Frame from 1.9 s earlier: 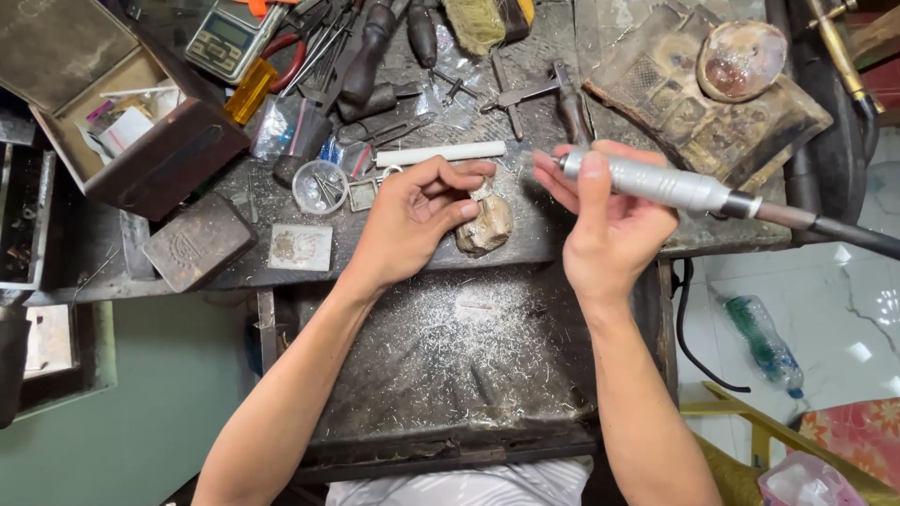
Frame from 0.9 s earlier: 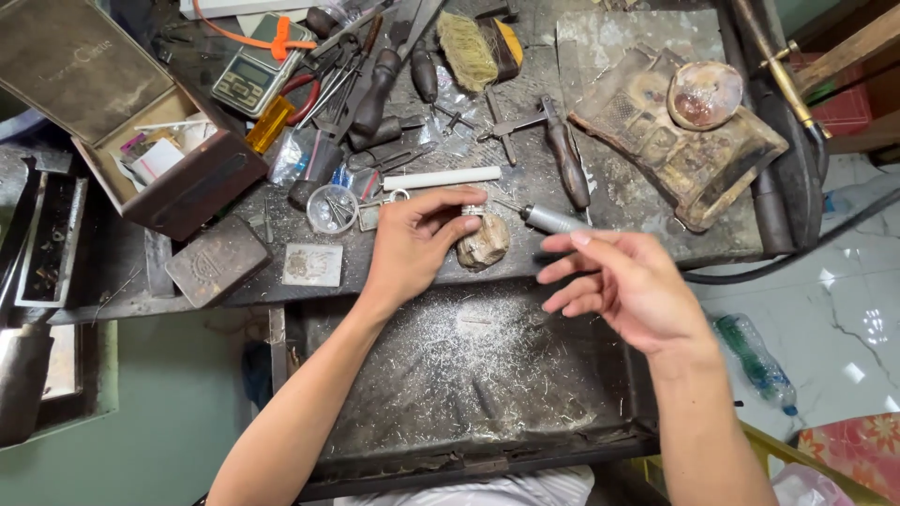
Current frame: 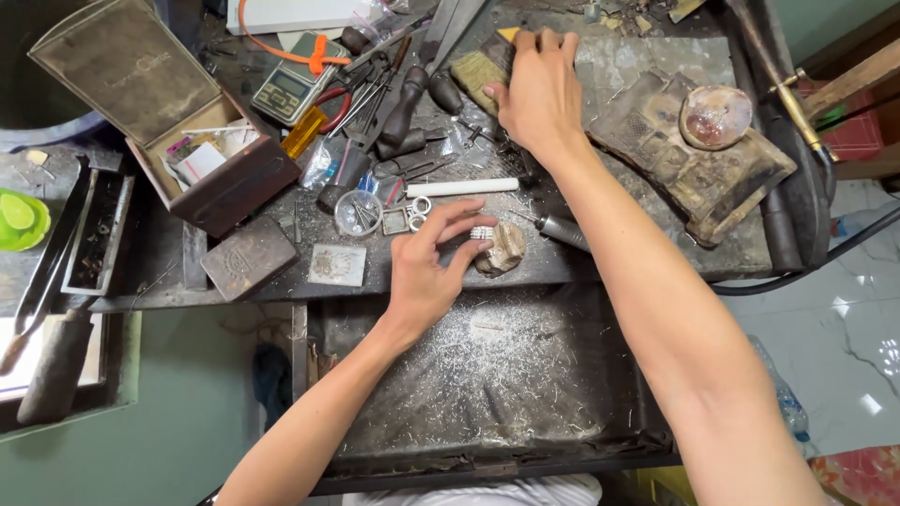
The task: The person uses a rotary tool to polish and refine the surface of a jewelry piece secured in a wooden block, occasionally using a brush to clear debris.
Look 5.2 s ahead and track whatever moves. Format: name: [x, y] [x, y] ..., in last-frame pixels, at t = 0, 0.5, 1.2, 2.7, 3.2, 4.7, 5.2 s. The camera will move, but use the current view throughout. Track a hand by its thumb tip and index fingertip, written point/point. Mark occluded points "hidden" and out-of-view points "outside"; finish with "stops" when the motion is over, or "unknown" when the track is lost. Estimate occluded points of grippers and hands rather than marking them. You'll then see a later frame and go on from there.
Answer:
wide silver ring: [482, 232] [467, 319] hidden [469, 316] [438, 287] [455, 293] [453, 293]
flat brush with yellow handle: [495, 67] [546, 141] [456, 272] [536, 307] [541, 309] [542, 384] [542, 384]
left hand: [485, 236]/[480, 204] [471, 335]/[477, 298] [471, 359]/[493, 343] [468, 322]/[456, 299] [446, 288]/[438, 286] [463, 304]/[458, 285] [462, 302]/[457, 285]
right hand: [487, 89]/[522, 49] [536, 154]/[579, 106] [485, 273]/[460, 273] [560, 326]/[567, 305] [551, 330]/[561, 303] [714, 252]/[711, 250] [694, 236]/[699, 245]

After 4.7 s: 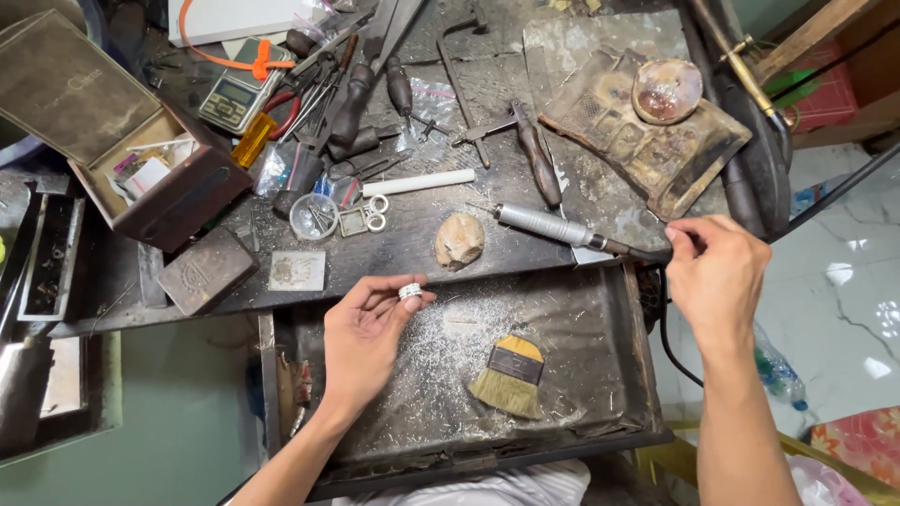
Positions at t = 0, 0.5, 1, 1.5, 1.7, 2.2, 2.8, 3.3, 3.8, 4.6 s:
silver rotary tool handpiece: [546, 226] [546, 226] [546, 226] [536, 219] [555, 219] [607, 278] [568, 227] [550, 174] [572, 188] [560, 194]
wide silver ring: [409, 291] [408, 291] [413, 256] [444, 216] [439, 217] [428, 227] [430, 225] [430, 225] [430, 225] [459, 208]
left hand: [418, 301]/[414, 283] [417, 299]/[413, 283] [421, 267]/[418, 245] [453, 227]/[443, 218] [444, 227]/[436, 219] [414, 243]/[426, 215] [371, 208]/[367, 195] [435, 181]/[432, 182] [420, 229]/[435, 204] [458, 216]/[460, 208]
right hand: [675, 229]/[672, 228] [657, 215]/[663, 224] [503, 342]/[494, 333] [525, 231]/[535, 215] [541, 227]/[557, 205] [588, 273]/[639, 298] [541, 215]/[587, 207] [535, 162]/[581, 157] [550, 174]/[597, 167] [544, 192]/[583, 177]

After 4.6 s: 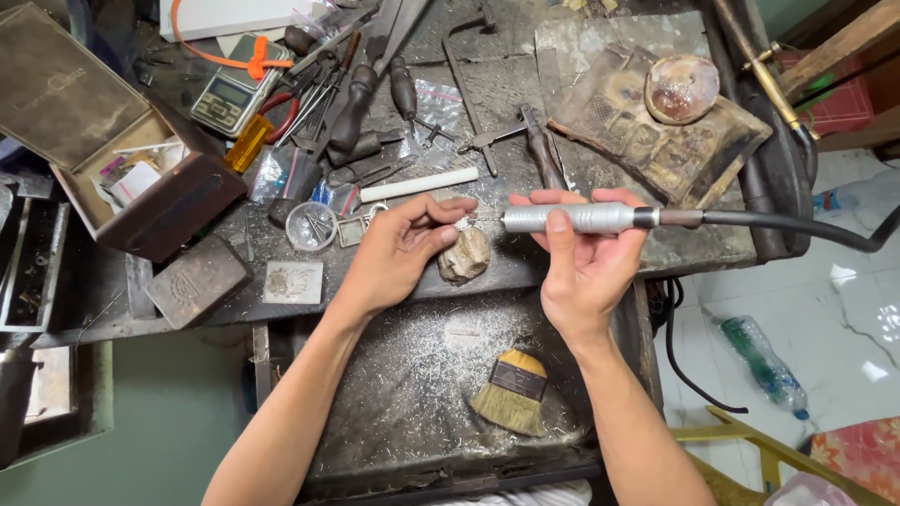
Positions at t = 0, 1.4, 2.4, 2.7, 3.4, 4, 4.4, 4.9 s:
silver rotary tool handpiece: [572, 218] [562, 226] [549, 235] [536, 239] [536, 236] [544, 230] [535, 227] [541, 221]
right hand: [554, 211]/[596, 195] [540, 217]/[584, 208] [523, 226]/[570, 219] [493, 229]/[540, 218] [497, 226]/[545, 215] [514, 218]/[556, 208] [500, 218]/[544, 206] [495, 213]/[540, 197]

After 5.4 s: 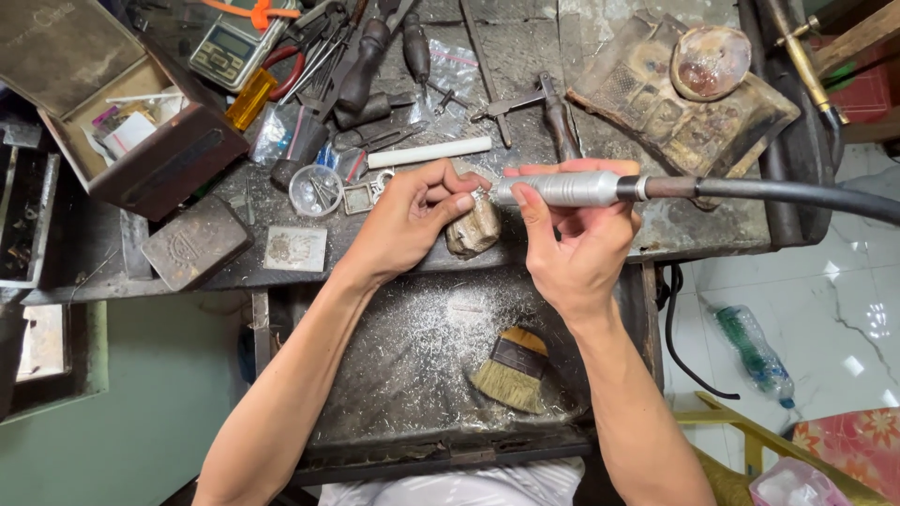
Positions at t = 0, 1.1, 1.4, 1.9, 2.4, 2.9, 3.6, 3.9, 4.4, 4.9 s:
silver rotary tool handpiece: [564, 190] [578, 199] [574, 199] [575, 197] [576, 198] [570, 191] [566, 193] [566, 205] stops
left hand: [476, 197]/[472, 202] [467, 201]/[474, 192] [465, 199]/[477, 183] [465, 202]/[474, 193] [467, 202]/[474, 195] [471, 200]/[474, 201] stops
right hand: [509, 185]/[556, 169] [538, 187]/[588, 176] [536, 187]/[583, 176] [537, 187]/[586, 178] [533, 187]/[584, 178] [523, 186]/[569, 173] [517, 187]/[561, 173] [513, 193]/[561, 182] [513, 198]/[558, 189] [511, 197]/[552, 187]

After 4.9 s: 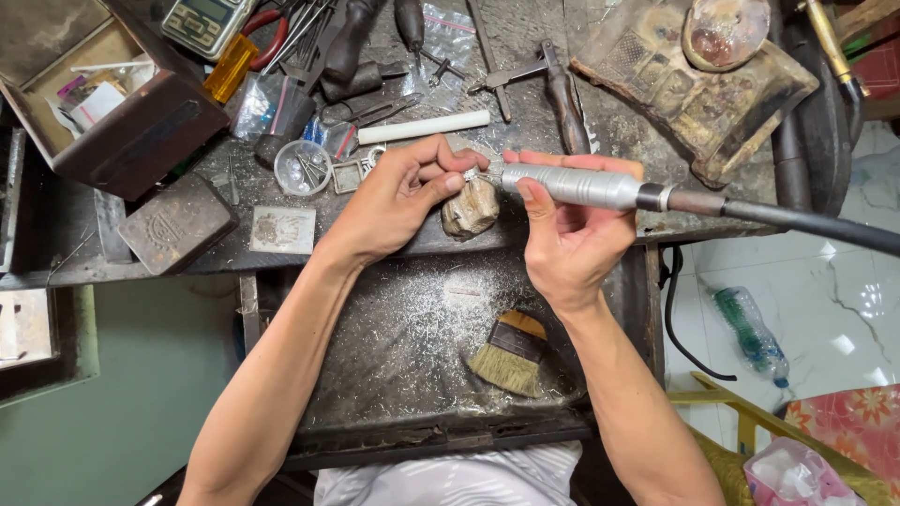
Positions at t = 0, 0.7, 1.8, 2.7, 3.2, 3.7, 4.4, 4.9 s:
silver rotary tool handpiece: [571, 186] [570, 165] [606, 178] [574, 129] [600, 170] [590, 176] [586, 170] [574, 172]
left hand: [467, 179]/[468, 182] [468, 180]/[469, 182] [464, 180]/[466, 175] [470, 185]/[468, 155] [464, 178]/[472, 167] [466, 176]/[473, 171] [471, 179]/[468, 180] [470, 178]/[468, 181]
right hand: [511, 173]/[555, 162] [508, 163]/[545, 145] [543, 163]/[576, 150] [543, 120]/[571, 107] [564, 157]/[605, 149] [548, 168]/[592, 158] [527, 167]/[554, 151] [511, 169]/[543, 153]

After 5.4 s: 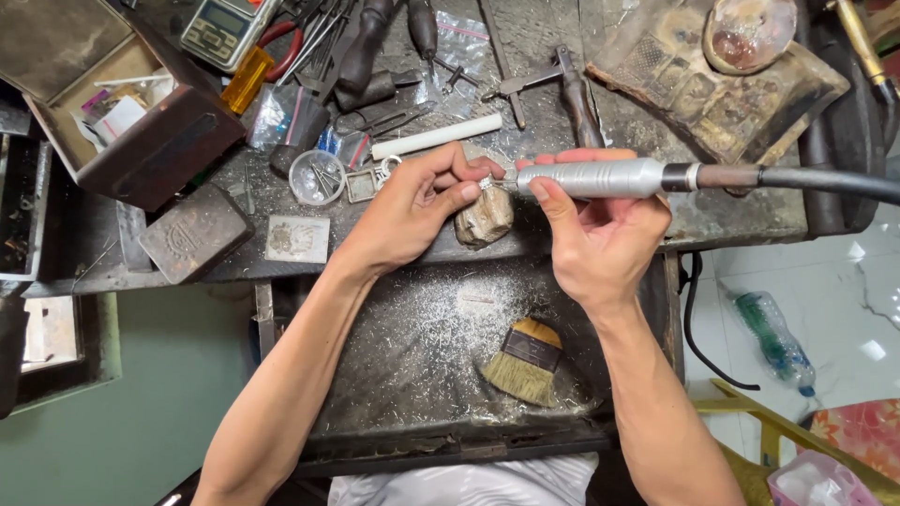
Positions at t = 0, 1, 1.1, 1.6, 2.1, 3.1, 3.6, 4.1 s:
silver rotary tool handpiece: [592, 179] [622, 172] [623, 158] [598, 125] [613, 128] [615, 183] [610, 176] [606, 170]
left hand: [485, 189]/[482, 191] [479, 186]/[481, 180] [476, 186]/[479, 179] [471, 190]/[477, 174] [474, 189]/[483, 170] [477, 186]/[481, 183] stops
right hand: [526, 178]/[557, 163] [562, 160]/[585, 144] [569, 145]/[591, 131] [557, 119]/[582, 103] [567, 116]/[617, 96] [640, 121]/[614, 173] [626, 118]/[607, 168] [609, 108]/[600, 159]

